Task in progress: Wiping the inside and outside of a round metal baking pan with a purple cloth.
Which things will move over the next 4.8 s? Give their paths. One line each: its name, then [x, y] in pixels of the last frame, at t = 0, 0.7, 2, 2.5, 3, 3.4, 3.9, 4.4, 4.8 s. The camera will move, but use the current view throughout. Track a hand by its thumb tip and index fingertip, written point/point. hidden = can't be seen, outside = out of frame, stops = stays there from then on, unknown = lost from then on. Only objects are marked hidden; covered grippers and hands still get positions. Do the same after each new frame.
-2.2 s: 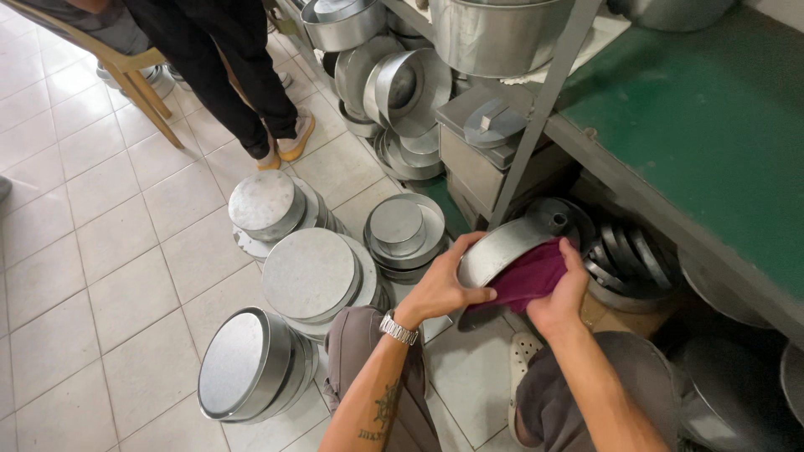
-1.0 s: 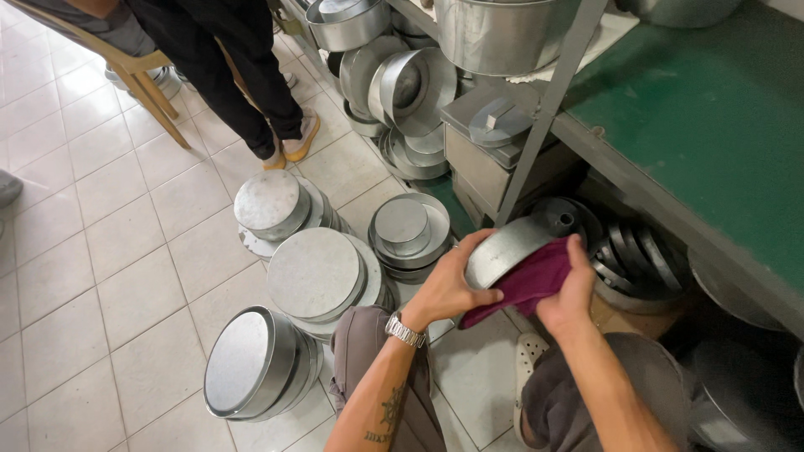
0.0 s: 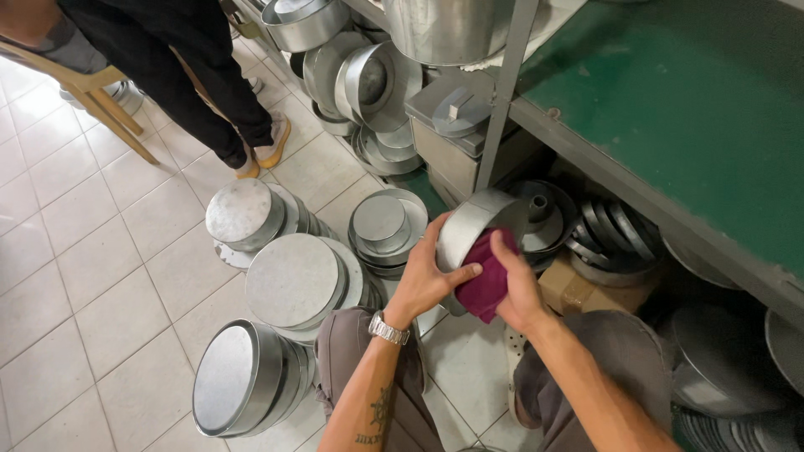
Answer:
round metal baking pan: [479, 239] [486, 251] [481, 264] [478, 266] [474, 261] [474, 255] [485, 265] [491, 261] [482, 269]
purple cloth: [484, 276] [496, 263] [473, 281] [471, 284] [468, 281] [475, 264] [510, 273] [499, 277] [512, 257]
left hand: [483, 273]/[453, 217] [477, 276]/[460, 222] [433, 234]/[436, 216] [431, 237]/[432, 216] [429, 234]/[430, 214] [442, 234]/[428, 210] [458, 229]/[446, 204] [456, 217]/[450, 199] [448, 228]/[444, 207]
right hand: [491, 229]/[479, 249] [501, 224]/[496, 243] [563, 424]/[533, 391] unknown

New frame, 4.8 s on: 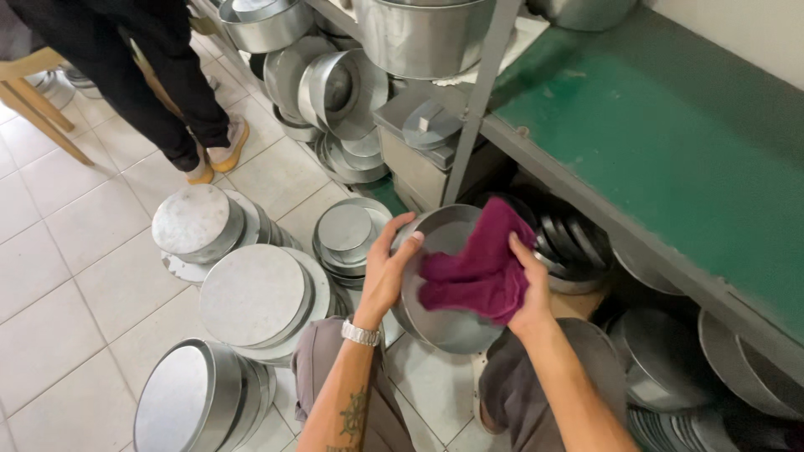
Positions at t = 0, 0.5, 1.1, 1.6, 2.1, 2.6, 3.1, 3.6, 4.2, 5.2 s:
round metal baking pan: [455, 279] [474, 286] [453, 285] [437, 258] [450, 267] [446, 259] [458, 282] [443, 256] [447, 259] [463, 262]
purple cloth: [481, 266] [478, 273] [466, 260] [429, 314] [497, 257] [447, 262] [459, 280] [433, 303] [426, 311] [452, 295]
left hand: [422, 238]/[416, 216] [445, 245]/[438, 224] [431, 245]/[424, 221] [429, 248]/[409, 215] [424, 237]/[413, 212] [407, 234]/[397, 210] [427, 247]/[423, 221] [433, 252]/[415, 217] [432, 243]/[415, 215] [459, 259]/[442, 224]
right hand: [513, 237]/[496, 235] [449, 287]/[431, 263] [440, 296]/[425, 257] [445, 327]/[450, 333] [504, 265]/[516, 248] [430, 302]/[411, 272] [412, 295]/[409, 268] [437, 301]/[452, 317] [415, 334]/[414, 301] [461, 288]/[454, 274]

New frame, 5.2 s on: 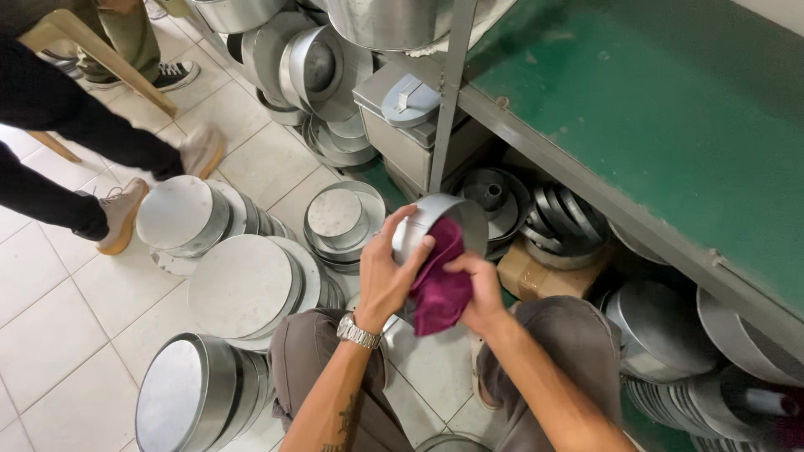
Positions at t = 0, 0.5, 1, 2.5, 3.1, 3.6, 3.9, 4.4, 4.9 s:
purple cloth: [438, 281] [461, 269] [463, 271] [452, 282] [466, 278] [449, 290] [458, 287] [470, 276] [460, 278]
left hand: [436, 246]/[418, 210] [445, 272]/[425, 213] [445, 286]/[429, 223] [441, 272]/[424, 220] [448, 283]/[436, 224] [449, 280]/[425, 214] [450, 291]/[433, 222] [443, 297]/[432, 222] [447, 287]/[430, 217]
right hand: [446, 274]/[441, 260] [461, 261]/[466, 268] [467, 265]/[474, 263] [457, 267]/[460, 258] [466, 266]/[469, 253] [453, 275]/[455, 263] [461, 266]/[459, 256] [475, 257]/[474, 250] [466, 262]/[466, 256]

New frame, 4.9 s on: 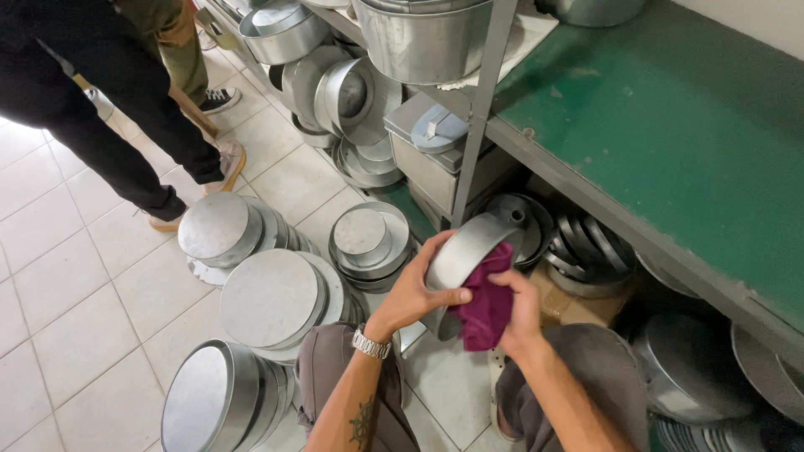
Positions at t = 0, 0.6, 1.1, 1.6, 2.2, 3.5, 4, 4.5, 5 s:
round metal baking pan: [470, 264] [473, 265] [473, 265] [473, 264] [475, 263] [475, 261] [475, 264] [483, 274] [480, 291]
purple cloth: [486, 299] [497, 294] [486, 304] [477, 307] [493, 298] [473, 315] [474, 305] [461, 281] [472, 257]
left hand: [476, 305]/[459, 237] [479, 312]/[465, 239] [477, 301]/[461, 236] [476, 301]/[461, 236] [476, 302]/[458, 241] [479, 298]/[458, 232] [472, 290]/[455, 228] [443, 252]/[440, 220] [442, 260]/[443, 230]
right hand: [493, 283]/[492, 277] [503, 275]/[501, 275] [485, 283]/[488, 277] [488, 286]/[488, 280] [493, 283]/[494, 279] [470, 292]/[472, 279] [477, 288]/[476, 279] [456, 310]/[427, 283] [470, 287]/[451, 260]

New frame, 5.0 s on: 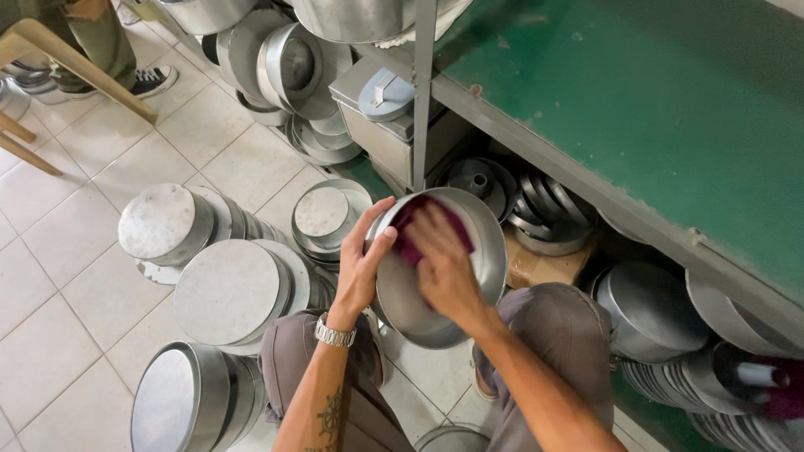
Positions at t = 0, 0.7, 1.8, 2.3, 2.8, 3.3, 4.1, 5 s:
round metal baking pan: [437, 266] [429, 256] [431, 252] [426, 252] [431, 259] [427, 256] [422, 245] [413, 244]
purple cloth: [430, 231] [409, 263] [421, 260] [421, 264] [437, 244] [431, 210] [426, 312] [427, 262]
left hand: [395, 239]/[395, 206] [391, 233]/[388, 200] [386, 230]/[382, 198] [383, 230]/[379, 198] [388, 234]/[385, 200] [390, 235]/[384, 202] [391, 235]/[380, 198] [384, 227]/[371, 196]
right hand: [429, 262]/[408, 236] [416, 289]/[374, 276] [395, 283]/[381, 255] [385, 289]/[379, 250] [408, 258]/[413, 219] [433, 250]/[423, 214] [394, 307]/[383, 269] [436, 259]/[431, 231]

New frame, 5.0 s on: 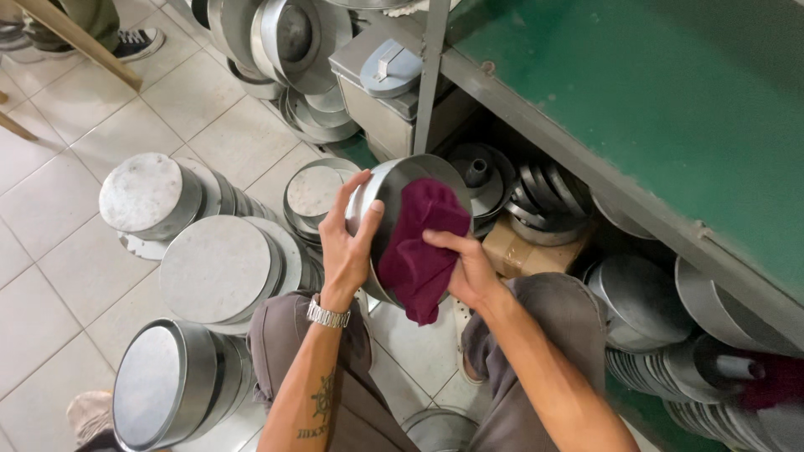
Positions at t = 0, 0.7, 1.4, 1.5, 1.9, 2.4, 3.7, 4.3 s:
round metal baking pan: [411, 230] [407, 237] [421, 248] [419, 247] [407, 235] [399, 234] [411, 254] [423, 235]
purple cloth: [422, 249] [431, 240] [419, 244] [418, 247] [428, 238] [446, 226] [430, 229] [410, 252]
left hand: [382, 211]/[369, 178] [382, 213]/[369, 179] [390, 252]/[401, 194] [385, 252]/[399, 192] [383, 222]/[372, 181] [379, 224]/[367, 182] [390, 219]/[380, 191] [393, 213]/[379, 179]
right hand: [431, 246]/[427, 218] [461, 233]/[448, 213] [440, 219]/[419, 209] [425, 226]/[415, 213] [445, 239]/[437, 222] [463, 239]/[460, 214] [438, 260]/[428, 239] [389, 278]/[382, 244]

